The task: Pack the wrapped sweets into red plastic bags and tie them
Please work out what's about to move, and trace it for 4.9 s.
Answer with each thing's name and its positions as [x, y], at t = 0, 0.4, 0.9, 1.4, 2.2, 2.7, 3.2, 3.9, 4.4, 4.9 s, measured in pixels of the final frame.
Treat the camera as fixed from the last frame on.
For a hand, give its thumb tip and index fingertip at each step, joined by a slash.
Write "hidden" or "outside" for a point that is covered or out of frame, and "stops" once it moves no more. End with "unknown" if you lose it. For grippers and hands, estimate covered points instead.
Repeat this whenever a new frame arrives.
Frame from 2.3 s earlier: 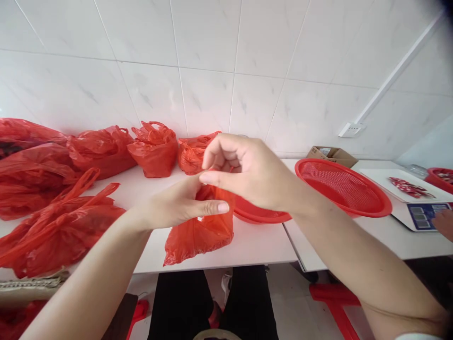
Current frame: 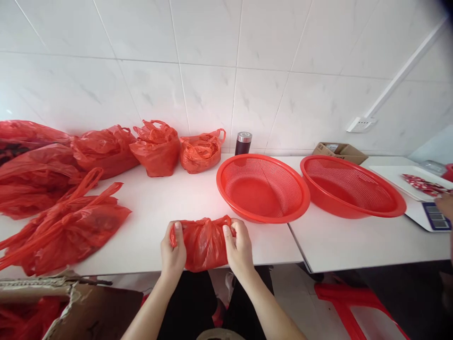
small red plastic bag of sweets: [205, 243] [205, 243] [207, 239] [208, 239] [206, 244] [208, 250] [208, 251] [120, 222] [107, 221] [107, 221]
left hand: [180, 223]/[187, 229] [189, 221]/[191, 225] [183, 228]/[195, 221] [186, 216]/[188, 223] [177, 213]/[192, 222] [198, 227]/[198, 218] [198, 238]/[206, 222] [122, 219]/[115, 212] [100, 193]/[73, 195] [90, 224]/[81, 224]
right hand: [227, 228]/[229, 233] [227, 231]/[225, 236] [232, 228]/[229, 231] [235, 224]/[242, 236] [244, 225]/[249, 239] [215, 239]/[216, 242] [221, 238]/[221, 240] [210, 235]/[211, 238] [214, 237]/[215, 240] [213, 238]/[214, 241]

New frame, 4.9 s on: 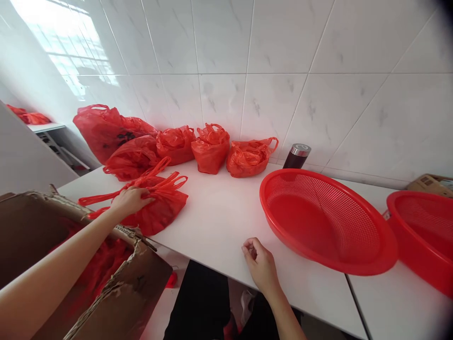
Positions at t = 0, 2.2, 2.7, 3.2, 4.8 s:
tied red plastic bag with long handles: [131, 208] [131, 192] [131, 192] [132, 193] [129, 189]
left hand: [155, 197]/[149, 195] [136, 183]/[136, 181] [135, 183]/[131, 178] [153, 186]/[144, 191] [175, 187]/[169, 187]

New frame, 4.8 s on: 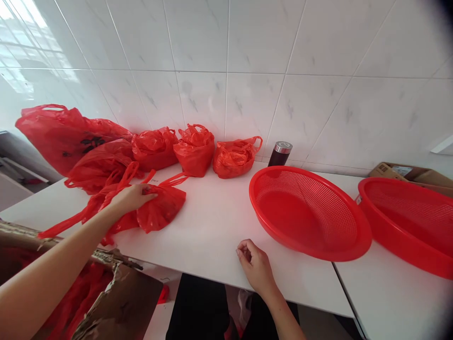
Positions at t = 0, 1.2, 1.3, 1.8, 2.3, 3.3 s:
thin red plastic bag: hidden [232, 156] [229, 139] [228, 134] [224, 139] [229, 162]
left hand: [160, 196]/[153, 196] [233, 151]/[230, 150] [230, 137]/[228, 138] [219, 113]/[223, 116] [218, 112]/[221, 110] [234, 174]/[234, 151]

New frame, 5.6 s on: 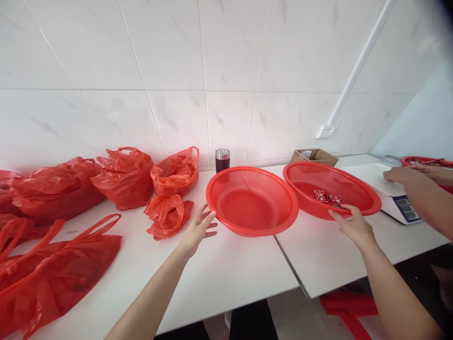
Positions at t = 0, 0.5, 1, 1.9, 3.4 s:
red plastic colander basket: [252, 200] [261, 197] [268, 184] [355, 203] [355, 203]
red plastic colander basket: hidden [352, 198] [377, 218] [366, 221] [366, 221]
thin red plastic bag: [167, 216] [167, 216] [167, 216] [167, 212] [241, 263]
left hand: [216, 211]/[211, 204] [231, 203]/[230, 199] [246, 192]/[243, 188] [178, 222]/[172, 212] [212, 210]/[206, 196]

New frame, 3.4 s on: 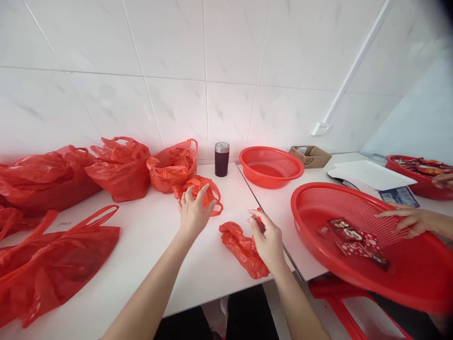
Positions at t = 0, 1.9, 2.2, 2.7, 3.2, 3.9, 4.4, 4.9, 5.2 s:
red plastic colander basket: [372, 243] [308, 247] [285, 210] stops
thin red plastic bag: [243, 249] [190, 259] [199, 288] [188, 311] [187, 267] [183, 266] [177, 273] [190, 281] [194, 276]
left hand: [213, 201]/[207, 187] [174, 233]/[173, 240] [191, 254]/[191, 263] [176, 271]/[184, 272] [150, 256]/[152, 246] [156, 256]/[156, 262] [142, 272]/[149, 265] [138, 302]/[158, 278] [160, 282]/[181, 259]
right hand: [253, 219]/[249, 213] [320, 305]/[317, 295] [277, 274]/[271, 264] [211, 315]/[213, 310] [225, 265]/[215, 270] [215, 257]/[214, 264] [208, 274]/[202, 252] [224, 285]/[204, 250] [224, 279]/[201, 246]

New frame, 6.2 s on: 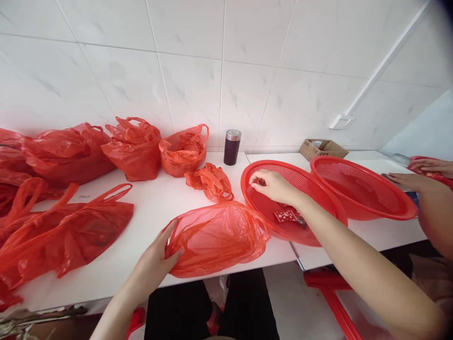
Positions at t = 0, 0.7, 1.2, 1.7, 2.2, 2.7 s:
small red wrapped sweet: [260, 181] [208, 248] stops
red sweet packet with white dots: [285, 216] [286, 216] [242, 212] [216, 228] stops
dark red and white wrapped sweet: [287, 203] [287, 203] [285, 202] [284, 201] [281, 186] [212, 233]
red and white wrapped sweet: [283, 194] [283, 194] [282, 189] [282, 184] [282, 180] [227, 218]
right hand: [253, 186]/[250, 188] [285, 225]/[277, 218] [249, 203]/[247, 198] [282, 208]/[274, 190] [277, 186]/[275, 184] [225, 212]/[215, 210]

